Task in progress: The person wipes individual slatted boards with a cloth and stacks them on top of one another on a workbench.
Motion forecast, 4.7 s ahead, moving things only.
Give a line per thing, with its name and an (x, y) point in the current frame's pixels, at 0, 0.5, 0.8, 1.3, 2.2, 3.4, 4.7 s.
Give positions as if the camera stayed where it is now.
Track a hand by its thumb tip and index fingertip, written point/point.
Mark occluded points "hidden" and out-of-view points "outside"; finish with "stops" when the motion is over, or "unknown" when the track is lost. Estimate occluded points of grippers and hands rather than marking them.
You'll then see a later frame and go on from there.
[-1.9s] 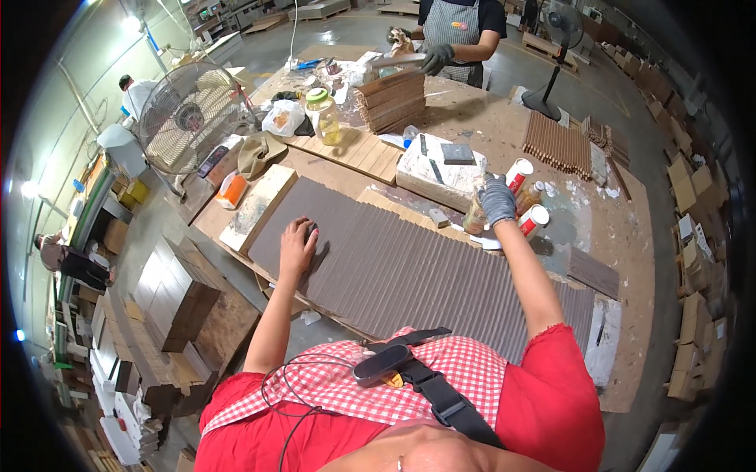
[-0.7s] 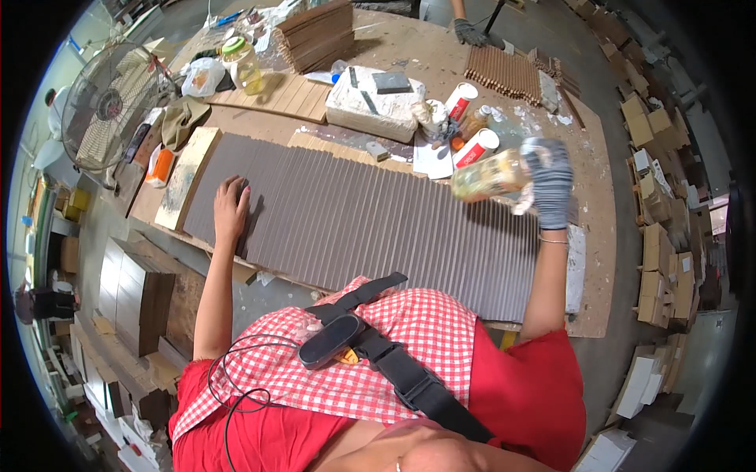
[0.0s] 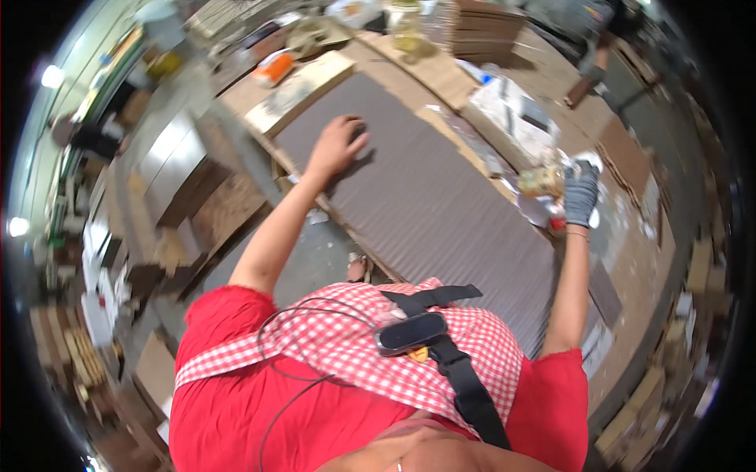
stained white cloth: (581, 165) (549, 166) (561, 176) (597, 288) (548, 383) (560, 326) (560, 268)
left hand: (364, 137)/(360, 126) (365, 136)/(361, 125) (365, 138)/(364, 125) (377, 126)/(379, 113) (480, 154)/(476, 146) (466, 150)/(460, 142) (474, 156)/(465, 149)
right hand: (567, 168)/(573, 161) (546, 156)/(557, 146) (568, 158)/(570, 157) (613, 279)/(608, 273) (550, 378)/(555, 377) (559, 327)/(568, 321) (573, 261)/(570, 259)

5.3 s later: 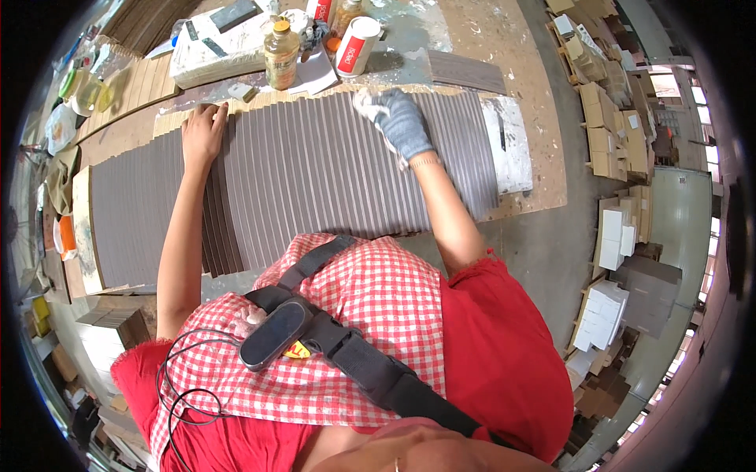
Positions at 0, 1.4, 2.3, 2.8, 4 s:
stained white cloth: (371, 111) (321, 121) (376, 190) (362, 145) (328, 157)
left hand: (222, 111)/(216, 113) (224, 110)/(215, 111) (114, 194)/(103, 195) (124, 201)/(117, 209) (106, 272)/(103, 271)
right hand: (364, 117)/(364, 104) (318, 124)/(316, 114) (380, 187)/(379, 175) (366, 134)/(364, 123) (332, 153)/(323, 151)

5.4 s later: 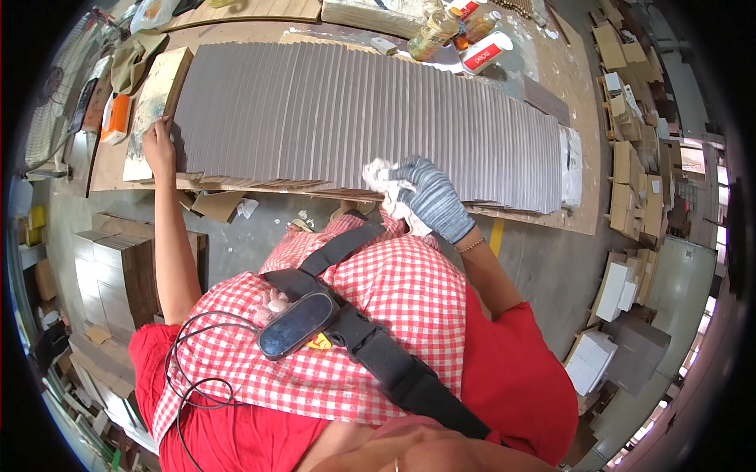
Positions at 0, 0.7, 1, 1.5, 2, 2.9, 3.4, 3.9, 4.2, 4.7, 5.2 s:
stained white cloth: (387, 184) (363, 52) (327, 149) (288, 116) (274, 79) (235, 64) (186, 143) (242, 130) (292, 94) (306, 83) (305, 90)
pale stained wooden block: (157, 109) (157, 109) (157, 109) (157, 109) (157, 109) (157, 109) (157, 109) (157, 109) (147, 116) (163, 98) (140, 122)
left hand: (158, 120)/(165, 118) (152, 133)/(153, 133) (156, 141)/(155, 143) (159, 136)/(158, 140) (163, 124)/(163, 129) (137, 156)/(147, 140) (191, 276)/(193, 259) (165, 181)/(150, 177) (168, 145)/(153, 138) (177, 129)/(146, 119) (225, 125)/(189, 118)
right hand: (394, 193)/(385, 178) (366, 42)/(361, 34) (325, 137)/(319, 134) (285, 114)/(281, 116) (262, 113)/(253, 103) (220, 56)/(217, 60) (181, 155)/(178, 145) (236, 124)/(228, 124) (295, 99)/(294, 86) (308, 86)/(304, 74) (309, 97)/(305, 78)

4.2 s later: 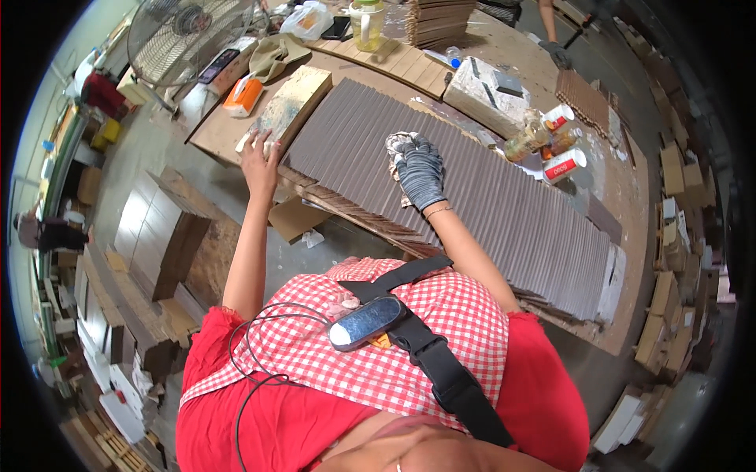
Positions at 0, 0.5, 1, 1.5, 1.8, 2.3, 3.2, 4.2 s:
stained white cloth: (398, 153) (410, 149) (409, 155) (402, 167) (406, 164) (366, 146) (358, 114) (310, 109)
pale stained wooden block: (286, 111) (290, 104) (269, 115) stops
bundle of gray-brown boards: (319, 126) (319, 126) (319, 126) (319, 126) (317, 127) (316, 125) (291, 124) (298, 131)
left hand: (277, 146)/(266, 134) (286, 138)/(262, 115) (334, 155)/(304, 134) (328, 175)/(292, 148) (323, 179)/(282, 148) (322, 179)/(287, 158) (297, 173)/(255, 159) (313, 173)/(274, 165)
right hand: (399, 159)/(401, 148) (412, 152)/(411, 140) (411, 161)/(412, 144) (406, 168)/(402, 153) (410, 158)/(404, 144) (367, 146)/(359, 134) (358, 112)/(353, 103) (301, 101)/(298, 108)

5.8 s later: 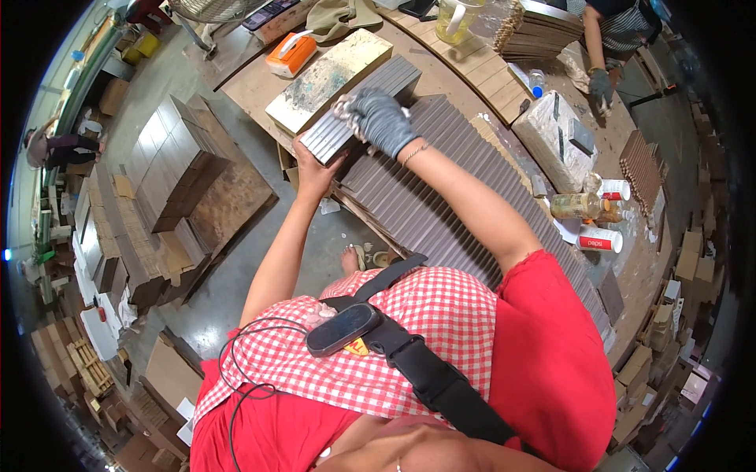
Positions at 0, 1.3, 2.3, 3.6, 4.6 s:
stained white cloth: (348, 114) (372, 88) (340, 149) (392, 91) (530, 256)
bundle of gray-brown boards: (358, 111) (356, 111) (372, 101) (371, 107) (379, 106)
left hand: (349, 153)/(313, 131) (349, 151)/(313, 130) (360, 150)/(326, 125) (363, 145)/(327, 123) (354, 147)/(320, 126)
right hand: (363, 105)/(356, 101) (373, 79)/(376, 75) (351, 130)/(350, 131) (386, 85)/(385, 84) (534, 250)/(540, 243)

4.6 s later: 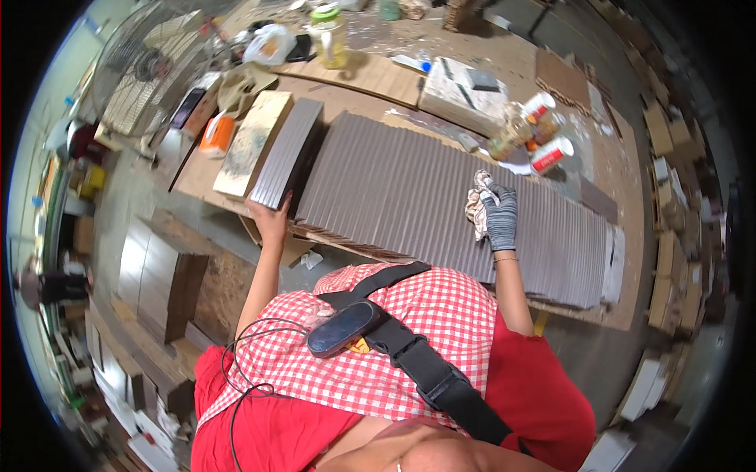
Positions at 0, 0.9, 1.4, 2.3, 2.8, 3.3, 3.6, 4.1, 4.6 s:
stained white cloth: (478, 202) (479, 206) (477, 207) (517, 116) stops
bundle of gray-brown boards: (287, 152) (306, 155) (300, 153) stops
small gray sanding block: (468, 142) (468, 142) (468, 142) (468, 142) (466, 142) (374, 184) (384, 156) (358, 184) (374, 130)
left hand: (288, 196)/(255, 192) (296, 204)/(269, 187) (311, 170)/(292, 151) (324, 190)/(304, 168) (324, 192)/(305, 171) (325, 185)/(312, 165) (326, 183)/(316, 163) (323, 182)/(315, 164) (316, 183)/(311, 161)
right hand: (480, 195)/(483, 187) (483, 204)/(486, 195) (481, 209)/(483, 197) (485, 149)/(482, 144) (465, 142)/(472, 137) (378, 198)/(372, 180) (389, 167)/(383, 155) (367, 201)/(359, 188) (371, 138)/(374, 132)

